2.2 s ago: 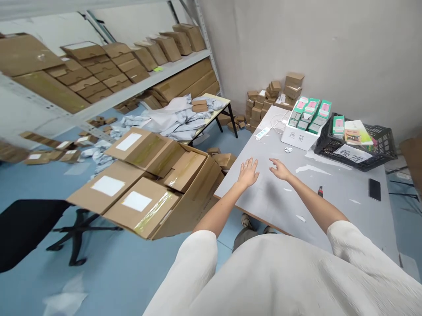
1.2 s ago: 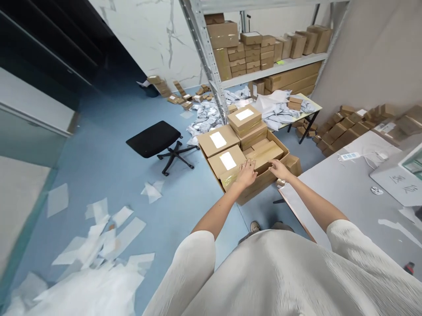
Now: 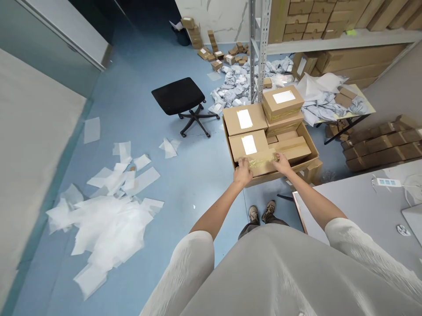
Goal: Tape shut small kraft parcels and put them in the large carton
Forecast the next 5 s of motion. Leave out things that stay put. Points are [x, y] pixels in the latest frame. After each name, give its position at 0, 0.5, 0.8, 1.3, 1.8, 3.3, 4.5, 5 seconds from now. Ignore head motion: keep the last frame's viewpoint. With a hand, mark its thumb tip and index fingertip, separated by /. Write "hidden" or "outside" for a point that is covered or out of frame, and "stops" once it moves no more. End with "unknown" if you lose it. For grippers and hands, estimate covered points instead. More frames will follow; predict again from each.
small kraft parcel with white label: [261, 162] [296, 183] [337, 216] [403, 289] [421, 307] [410, 298] stops
medium kraft parcel with white label: [249, 144] [249, 144] [249, 144] [249, 144] [249, 144] [245, 152] [262, 154] [346, 206]
left hand: [198, 172]/[196, 160] [215, 171]/[217, 155] [240, 177]/[245, 161] [282, 202]/[291, 189] [289, 214]/[301, 195] [192, 159]/[189, 149] [202, 150]/[201, 139] [256, 164]/[260, 151]
right hand: [220, 163]/[221, 156] [243, 163]/[248, 156] [269, 178]/[275, 171] [309, 218]/[315, 214] [326, 235]/[318, 233] [214, 156]/[214, 152] [230, 152]/[229, 151] [285, 178]/[284, 174]

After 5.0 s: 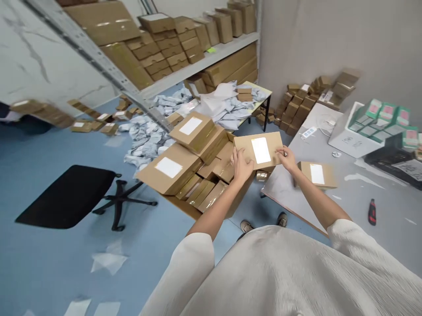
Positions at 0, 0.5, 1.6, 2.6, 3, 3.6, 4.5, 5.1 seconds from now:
medium kraft parcel with white label: [259, 151] [292, 149] [309, 177] [295, 130] stops
large kraft parcel with white label: [169, 169] [169, 169] [169, 169] [169, 169] [169, 169] [169, 169] [140, 145] [138, 147]
left hand: [199, 162]/[194, 151] [237, 150]/[237, 141] [251, 152]/[254, 145] [230, 162]/[231, 155] [194, 174]/[196, 166] [147, 194]/[147, 184] [137, 200]/[122, 190] [133, 197]/[119, 187]
right hand: [226, 155]/[224, 152] [263, 151]/[260, 149] [276, 159]/[275, 159] [250, 159]/[247, 157] [212, 164]/[209, 163] [164, 179]/[162, 179] [149, 172]/[148, 166] [144, 169]/[147, 161]

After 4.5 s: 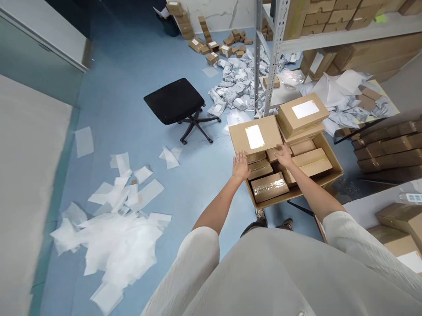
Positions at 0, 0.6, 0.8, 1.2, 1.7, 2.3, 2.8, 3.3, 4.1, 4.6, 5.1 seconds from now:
small kraft parcel with white label: [399, 252] [399, 252] [399, 252] [399, 252] [399, 252] [399, 252] [399, 252] [399, 252] [399, 252] outside outside
large kraft parcel with white label: [255, 137] [259, 142] [266, 148] [296, 181] [390, 250] outside outside outside outside outside outside
left hand: [200, 171]/[194, 154] [200, 168]/[196, 152] [202, 172]/[198, 155] [207, 184]/[203, 167] [245, 207]/[248, 190] [287, 220]/[299, 207] [292, 237]/[305, 228] [293, 241]/[303, 240] [299, 226]/[306, 223] [308, 225]/[317, 221] [329, 266]/[338, 265]
right hand: [223, 155]/[224, 148] [224, 152]/[228, 144] [227, 153]/[229, 147] [237, 165]/[238, 157] [286, 196]/[283, 183] [332, 226]/[327, 217] [323, 235]/[327, 231] [317, 238]/[321, 232] [311, 243]/[318, 236] [333, 259]/[337, 251] [348, 265]/[352, 257]

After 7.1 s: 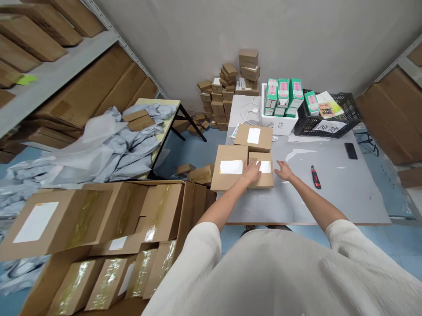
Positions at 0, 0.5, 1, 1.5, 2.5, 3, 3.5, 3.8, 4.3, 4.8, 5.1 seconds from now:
medium kraft parcel with white label: [254, 138] [249, 133] [255, 135] [274, 140] [294, 152] [284, 141] [286, 150] [290, 158] [297, 171] [300, 164] [293, 160]
left hand: [208, 173]/[210, 164] [206, 159]/[205, 148] [215, 161]/[216, 150] [228, 166]/[232, 155] [236, 171]/[239, 159] [245, 163]/[239, 155] [239, 167]/[233, 160] [237, 176]/[233, 166] [240, 191]/[236, 175] [234, 181]/[236, 168] [246, 180]/[239, 172]
right hand: [223, 171]/[224, 163] [219, 158]/[218, 150] [222, 156]/[223, 149] [236, 160]/[238, 154] [248, 172]/[246, 163] [250, 155]/[249, 147] [248, 163]/[248, 157] [248, 171]/[249, 167] [250, 179]/[250, 170] [254, 172]/[254, 163] [252, 162]/[252, 153]

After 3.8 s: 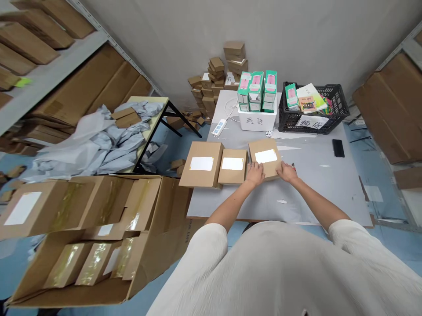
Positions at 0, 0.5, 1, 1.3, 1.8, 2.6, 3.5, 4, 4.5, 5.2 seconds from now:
medium kraft parcel with white label: [266, 158] [272, 171] [276, 163] [270, 160] [276, 165] [279, 168] [280, 175] [279, 170] stops
left hand: [213, 175]/[211, 165] [216, 191]/[213, 174] [211, 180]/[214, 167] [222, 180]/[216, 171] [219, 180]/[217, 166] [213, 171]/[207, 156] [207, 167]/[204, 161] [207, 173]/[204, 161] [211, 177]/[205, 159] [210, 170]/[206, 160]
right hand: [226, 171]/[229, 166] [228, 179]/[230, 169] [233, 171]/[235, 162] [232, 161]/[234, 152] [239, 170]/[243, 168] [241, 165]/[244, 156] [245, 166]/[244, 166] [243, 171]/[243, 167] [244, 176]/[248, 163] [247, 170]/[248, 163]

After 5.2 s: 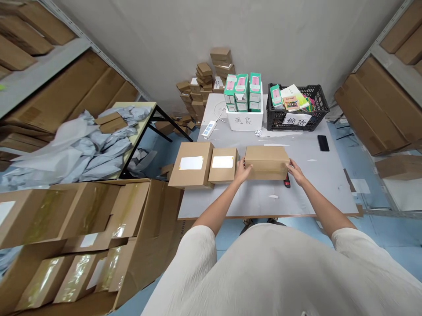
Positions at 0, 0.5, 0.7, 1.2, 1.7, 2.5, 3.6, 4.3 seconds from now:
medium kraft parcel with white label: [266, 162] [267, 166] [267, 167] [267, 168] [266, 162] [267, 161] [256, 156] [255, 157]
left hand: [200, 167]/[196, 158] [200, 176]/[196, 170] [200, 175]/[197, 169] [202, 165]/[197, 156] [200, 159]/[194, 148] [207, 169]/[207, 159] [215, 162]/[216, 154] [215, 167]/[221, 159]
right hand: [235, 164]/[236, 159] [233, 172]/[232, 171] [234, 173]/[233, 171] [231, 163]/[231, 159] [230, 155]/[235, 147] [233, 165]/[233, 162] [224, 155]/[221, 153] [225, 162]/[226, 159]

